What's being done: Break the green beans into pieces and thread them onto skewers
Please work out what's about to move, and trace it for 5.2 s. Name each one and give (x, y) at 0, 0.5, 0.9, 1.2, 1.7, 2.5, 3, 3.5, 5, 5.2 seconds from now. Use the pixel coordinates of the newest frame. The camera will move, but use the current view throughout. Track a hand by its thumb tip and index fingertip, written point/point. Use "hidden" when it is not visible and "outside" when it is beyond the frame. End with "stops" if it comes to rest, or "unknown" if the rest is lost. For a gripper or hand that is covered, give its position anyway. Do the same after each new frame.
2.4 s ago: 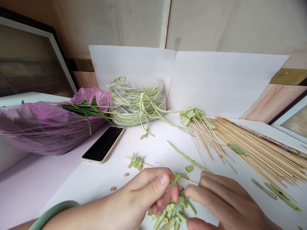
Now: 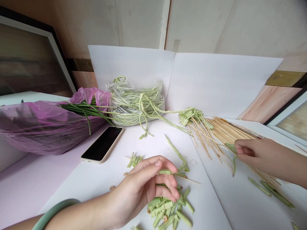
long green bean: (184, 162) (185, 170) (178, 180) (176, 180) (190, 163) (187, 158) (178, 184) (180, 194) hidden (191, 186)
handful of green bean pieces: hidden hidden hidden hidden hidden (160, 168) (165, 179) (172, 184) (168, 177) (164, 182)
left hand: (165, 160)/(176, 174) (173, 174)/(177, 179) (159, 154)/(162, 177) (166, 159)/(158, 176) (179, 200)/(166, 207) (162, 151)/(162, 181) (175, 166)/(172, 194) (183, 180)/(172, 203) (180, 177)/(167, 200) (169, 158)/(177, 189)

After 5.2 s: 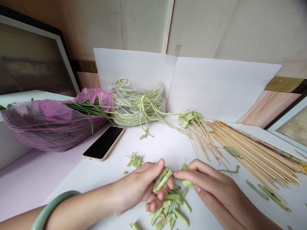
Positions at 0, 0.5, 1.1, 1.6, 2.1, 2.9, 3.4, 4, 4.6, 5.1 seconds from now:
long green bean: (188, 183) (180, 198) (183, 188) (180, 205) (191, 201) (180, 205) (189, 194) (181, 223) (184, 193) (185, 176)
handful of green bean pieces: (162, 179) (167, 182) (165, 184) (166, 206) (164, 181) (165, 183) (164, 185) (166, 210) (162, 191) (159, 178)
left hand: (167, 156)/(175, 187) (179, 192)/(173, 202) (186, 202)/(168, 202) outside/(158, 226) (183, 187)/(167, 209) (179, 181)/(173, 196) (186, 200)/(169, 203) outside/(158, 224) unknown
right hand: (197, 184)/(173, 177) (182, 190)/(185, 198) (177, 186)/(180, 190) (187, 209)/(183, 226) (189, 203)/(189, 210) (185, 202)/(170, 199) (181, 192)/(184, 194) unknown

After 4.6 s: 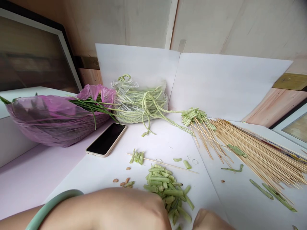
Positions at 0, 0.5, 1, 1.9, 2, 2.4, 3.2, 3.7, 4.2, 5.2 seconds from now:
long green bean: (187, 190) (188, 174) (186, 186) (183, 189) (183, 192) (178, 209) (188, 179) (178, 186) (177, 194) (180, 199)
handful of green bean pieces: (165, 188) (163, 175) (163, 178) (165, 180) (165, 183) (168, 200) (160, 165) (161, 181) (164, 182) (167, 187)

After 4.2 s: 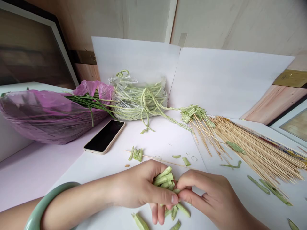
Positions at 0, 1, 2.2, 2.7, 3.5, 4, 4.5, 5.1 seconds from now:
handful of green bean pieces: (164, 179) (167, 184) (167, 220) (152, 159) (145, 167) (145, 168) (149, 170) (155, 168)
left hand: (192, 204)/(173, 204) (195, 205)/(176, 199) outside (161, 165)/(154, 173) (142, 172)/(143, 175) (142, 176)/(143, 171) (147, 179)/(150, 171) (163, 171)/(162, 147)
right hand: (180, 187)/(182, 197) (185, 191)/(187, 212) unknown

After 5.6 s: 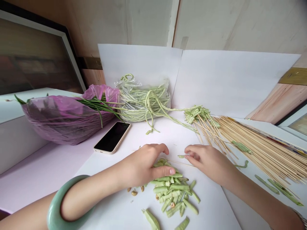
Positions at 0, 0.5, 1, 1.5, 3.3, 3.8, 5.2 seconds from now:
long green bean: (147, 116) (147, 117) (154, 126) (171, 135) (182, 136) (186, 141) (180, 147)
long looping green bean: (170, 118) (170, 118) (170, 118) (170, 118) (170, 118) (170, 118) (165, 110)
left hand: (176, 168)/(170, 155) (164, 143)/(162, 141) (163, 146)/(160, 145) (175, 157)/(171, 164) (202, 192)/(174, 208) (197, 180)/(173, 201) outside/(154, 215)
right hand: (187, 154)/(188, 160) (153, 134)/(154, 130) (160, 140)/(160, 142) (175, 156)/(178, 159) (197, 187)/(209, 206) (228, 184)/(212, 180) unknown

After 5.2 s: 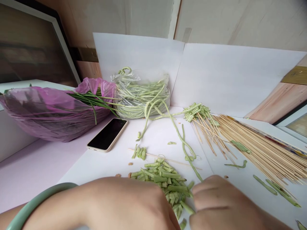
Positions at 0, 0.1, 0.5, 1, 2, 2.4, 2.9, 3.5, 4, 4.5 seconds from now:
long green bean: (187, 157) (186, 155) (186, 153) (188, 175) (189, 156) (190, 148) (190, 174) (183, 175) (180, 188) (206, 189)
handful of green bean pieces: hidden hidden (165, 171) (173, 174) (168, 174) (167, 173) (173, 171) (171, 172) (170, 188) (173, 171)

